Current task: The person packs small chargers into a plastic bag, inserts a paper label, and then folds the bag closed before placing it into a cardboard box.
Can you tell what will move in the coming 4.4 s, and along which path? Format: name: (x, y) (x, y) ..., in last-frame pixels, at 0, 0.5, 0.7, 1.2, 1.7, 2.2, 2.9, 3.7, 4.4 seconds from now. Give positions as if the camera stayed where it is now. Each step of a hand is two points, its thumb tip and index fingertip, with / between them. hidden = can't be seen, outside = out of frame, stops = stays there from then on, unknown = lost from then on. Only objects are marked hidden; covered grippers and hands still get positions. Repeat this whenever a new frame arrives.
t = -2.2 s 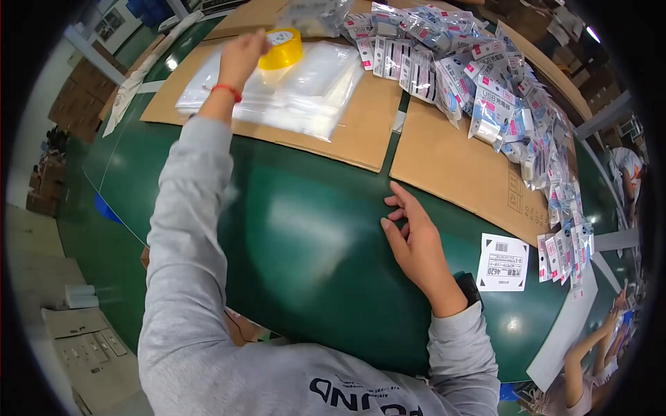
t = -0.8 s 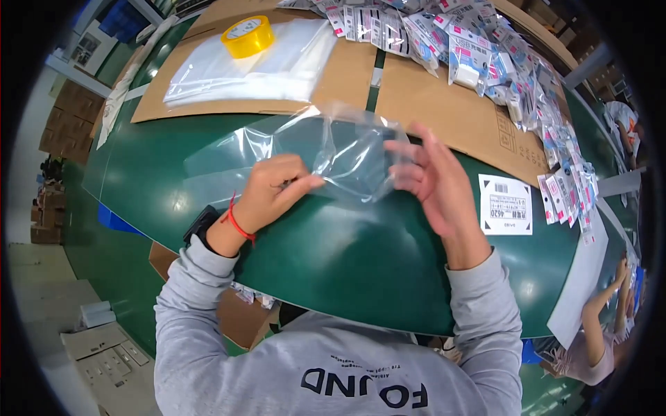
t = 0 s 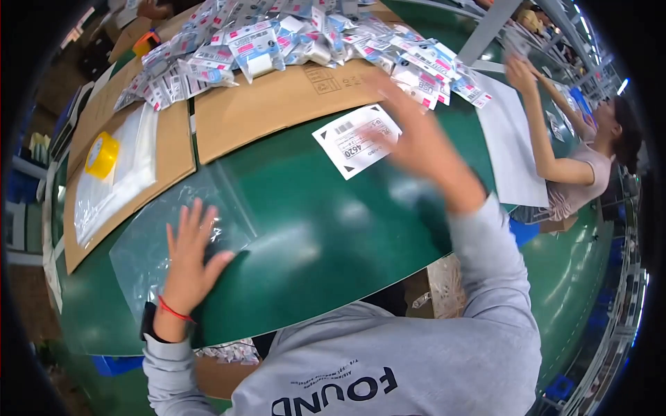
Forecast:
clear plastic zip bag: (182, 241) (216, 227) stops
bunch of USB charger packets: hidden (362, 80) (328, 74) (277, 98) (249, 123) (231, 146) (228, 156) (239, 165) (255, 143)
left hand: (227, 254)/(205, 207) (282, 263)/(280, 221) (279, 254)/(277, 212) (278, 207)/(274, 171) (215, 150)/(243, 153) (219, 165)/(235, 155) (230, 162)/(236, 151) (238, 170)/(238, 158) (216, 158)/(238, 151)
right hand: (365, 130)/(365, 84) (367, 64)/(394, 44) (349, 69)/(357, 43) (328, 89)/(304, 76) (271, 140)/(248, 131) (345, 71)/(326, 62) (266, 184)/(226, 146) (247, 179)/(245, 141) (257, 144)/(257, 120)

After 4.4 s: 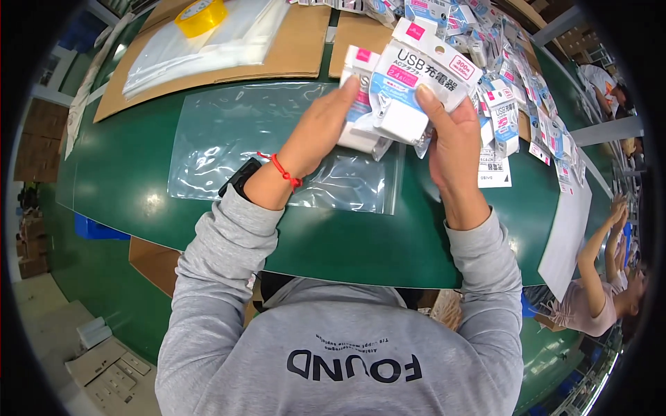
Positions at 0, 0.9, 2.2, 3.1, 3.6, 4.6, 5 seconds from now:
clear plastic zip bag: (281, 146) (281, 146) (281, 146) (281, 146) (277, 146) (265, 133) (263, 132)
bunch of USB charger packets: (406, 92) (348, 122) (350, 110) (472, 141) (411, 213) (397, 185) (400, 186)
left hand: (360, 79)/(375, 86) (314, 79)/(349, 83) (346, 79)/(341, 47) (370, 138)/(363, 137) (365, 157)/(358, 151) (338, 163)/(323, 153) (332, 163)/(324, 161)
right hand: (416, 94)/(418, 72) (372, 155)/(341, 130) (401, 135)/(428, 79) (486, 120)/(473, 102) (403, 189)/(386, 167) (388, 168)/(374, 151) (388, 162)/(375, 148)

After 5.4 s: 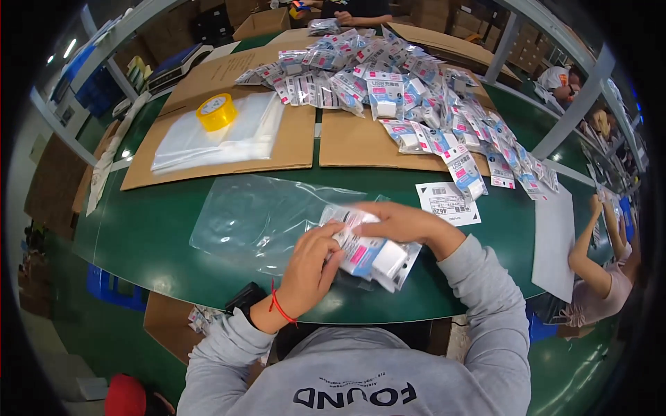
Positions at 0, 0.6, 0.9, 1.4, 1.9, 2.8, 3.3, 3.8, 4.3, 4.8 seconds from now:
clear plastic zip bag: (281, 227) (296, 241) (294, 224) (302, 239) (291, 249) (325, 256) stops
bunch of USB charger packets: (369, 248) (340, 245) (333, 241) (303, 240) (246, 230) stops
bunch of USB charger packets: hidden hidden hidden hidden hidden (366, 145) (322, 199) (356, 210) (355, 221) (375, 228)
left hand: (340, 254)/(337, 249) (386, 315)/(391, 305) (381, 310)/(376, 309) (398, 338)/(401, 328) (375, 346)/(392, 331) (334, 236)/(322, 201) (302, 201)/(313, 193) (342, 209)/(352, 205) (333, 225)/(341, 211) (353, 243)/(351, 227)
right hand: (356, 237)/(344, 221) (335, 234)/(327, 217) (335, 217)/(331, 215) (319, 234)/(324, 212) (286, 250)/(285, 224) (372, 167)/(363, 140) (475, 199)/(459, 181) (426, 209)/(421, 168) (416, 180)/(418, 144) (389, 220)/(398, 167)

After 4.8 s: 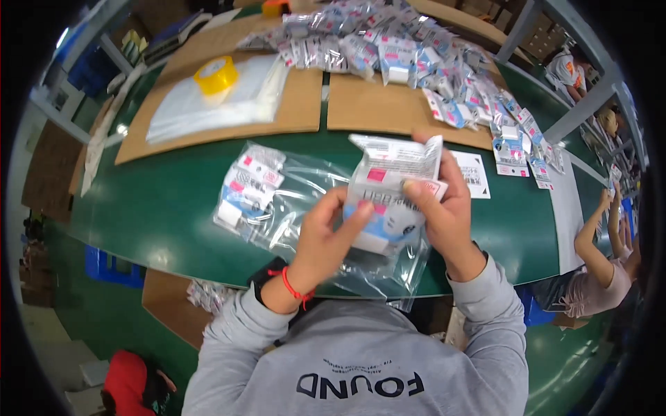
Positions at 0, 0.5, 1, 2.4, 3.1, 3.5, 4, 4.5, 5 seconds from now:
clear plastic zip bag: (317, 213) (317, 213) (331, 222) (316, 212) (316, 214) (332, 204) (362, 197) (340, 207) (351, 227)
bunch of USB charger packets: (391, 194) (402, 214) (472, 217) (300, 198) (290, 182) (286, 179) (316, 177) (296, 181) (289, 179)
left hand: (366, 210)/(364, 193) (384, 209)/(378, 187) (383, 244)/(378, 242) (418, 285)/(419, 273) (420, 304)/(420, 290) (259, 155)/(272, 153) (303, 155)/(297, 157) (325, 186)/(318, 155) (314, 213)/(311, 169)
right hand: (410, 186)/(419, 131) (422, 210)/(426, 164) (484, 198)/(476, 178) (316, 174)/(310, 176) (308, 174)/(302, 177) (318, 177)/(314, 168) (332, 168)/(331, 166) (316, 186)/(319, 180) (410, 247)/(403, 222)

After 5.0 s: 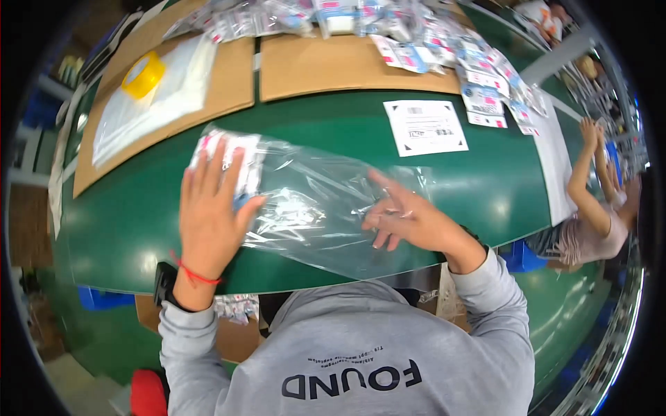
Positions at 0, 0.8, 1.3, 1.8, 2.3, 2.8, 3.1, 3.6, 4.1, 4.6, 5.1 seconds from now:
clear plastic zip bag: (307, 206) (269, 186) stops
bunch of USB charger packets: (227, 168) (205, 185) stops
bunch of USB charger packets: hidden hidden (351, 89) (348, 89) (352, 105) (367, 130) (343, 187) (331, 179) (328, 173) (310, 165) (326, 191)
single USB charger packet: (338, 16) (338, 16) (338, 16) (338, 16) (338, 16) (338, 16) (338, 16) (338, 16) (344, 19) (355, 96) (332, 214)
left hand: (261, 200)/(247, 152) (343, 149)/(300, 99) (347, 104)/(355, 106) (336, 100)/(346, 111) (375, 129)/(364, 121) (362, 183)/(352, 144) (277, 168)/(307, 140) (309, 173)/(298, 128) (311, 181)/(299, 119) (264, 149)/(282, 108) (311, 176)/(290, 129)
right hand: (378, 218)/(368, 189) (349, 136)/(316, 108) (388, 28)/(387, 19) (350, 79)/(347, 35) (383, 158)/(372, 103) (382, 135)/(362, 123) (364, 180)/(346, 155) (378, 37)/(353, 8) (351, 48)/(345, 21) (391, 159)/(359, 111) (366, 214)/(357, 158)

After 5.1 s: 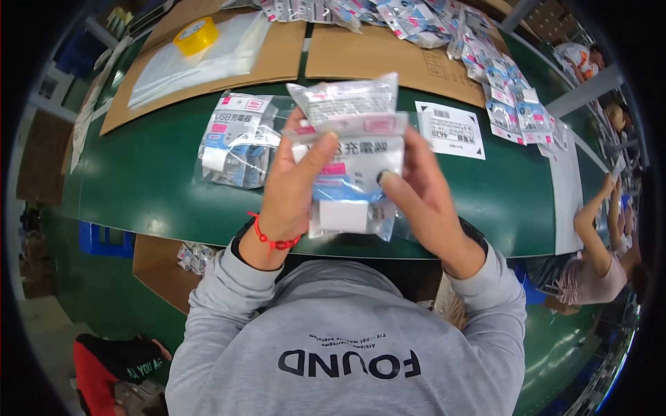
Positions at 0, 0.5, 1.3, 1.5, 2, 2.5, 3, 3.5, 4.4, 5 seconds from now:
clear plastic zip bag: (286, 151) (312, 156) (311, 164) (309, 159) (302, 164) (302, 164) (312, 155) (341, 146) (315, 171) (315, 171)
bunch of USB charger packets: (350, 156) (450, 180) (439, 198) (438, 209) (409, 204) (374, 180) (341, 173) (318, 164) (282, 143) (282, 143)
single USB charger packet: (351, 177) (448, 185) (439, 203) (438, 214) (413, 208) (378, 182) (345, 172) (321, 163) (282, 143) (282, 143)
USB charger packets: hidden hidden hidden hidden hidden hidden hidden hidden (495, 134) (406, 125)
left hand: (339, 138)/(327, 100) (393, 191)/(383, 182) (378, 198)/(375, 191) (383, 195)/(379, 192) (390, 198)/(388, 195) (396, 244)/(391, 235) (415, 227)/(424, 225) (426, 229)/(437, 229) (303, 163)/(324, 154) (377, 136)/(396, 135)
right hand: (383, 180)/(383, 133) (454, 166)/(448, 156) (442, 186)/(434, 174) (441, 199)/(434, 186) (409, 186)/(400, 176) (385, 161)/(378, 149) (363, 150)/(356, 140) (358, 143)/(361, 130) (445, 164)/(441, 152) (428, 177)/(430, 137)

